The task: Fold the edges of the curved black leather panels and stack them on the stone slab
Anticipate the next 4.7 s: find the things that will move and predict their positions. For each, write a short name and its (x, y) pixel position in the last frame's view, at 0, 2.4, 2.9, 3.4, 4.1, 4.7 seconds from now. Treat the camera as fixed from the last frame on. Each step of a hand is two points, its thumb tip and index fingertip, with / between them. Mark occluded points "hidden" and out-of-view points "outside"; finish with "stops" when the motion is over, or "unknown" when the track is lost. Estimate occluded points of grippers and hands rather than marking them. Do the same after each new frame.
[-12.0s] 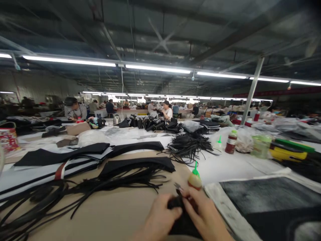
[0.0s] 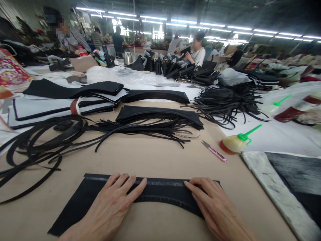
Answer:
curved black leather panel: (161, 190) hidden hidden (103, 188) (132, 191) (134, 192)

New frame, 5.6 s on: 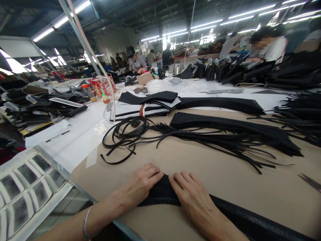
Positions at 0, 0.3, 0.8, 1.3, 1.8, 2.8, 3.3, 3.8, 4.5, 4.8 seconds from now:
curved black leather panel: (208, 205) (211, 206) (222, 209) (226, 211) (222, 209) (219, 209) (225, 212) (232, 217) (241, 221) (247, 226)
left hand: (156, 176)/(164, 175) (149, 177)/(163, 173) (156, 179)/(167, 178) (160, 180)/(173, 179) (173, 190)/(189, 186) (193, 202)/(211, 194) (200, 203)/(215, 199) (216, 215)/(238, 209) (220, 212)/(245, 214) (242, 227)/(278, 225)
right hand: (180, 187)/(170, 180) (179, 188)/(170, 181) (185, 188)/(178, 187) (194, 195)/(185, 189) (203, 196)/(196, 195) (221, 205)/(213, 201) (242, 218)/(230, 210) (250, 221)/(251, 225) (282, 240)/(269, 231) outside/(282, 240)

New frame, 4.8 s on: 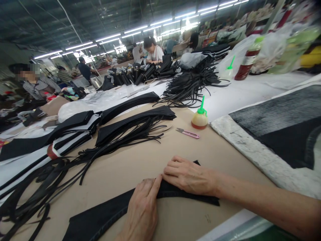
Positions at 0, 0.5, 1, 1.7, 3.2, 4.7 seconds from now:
curved black leather panel: (150, 191) (152, 189) (152, 191) (152, 190) (150, 192) (138, 197)
left hand: (152, 194)/(163, 174) (155, 192)/(167, 176) (164, 185)/(174, 174) (167, 181)/(179, 168) (170, 180)/(182, 168) (101, 234)/(96, 208)
right hand: (168, 179)/(169, 181) (182, 175)/(175, 175) (184, 173)/(174, 173) (193, 165)/(186, 167) (218, 171)/(191, 160) unknown

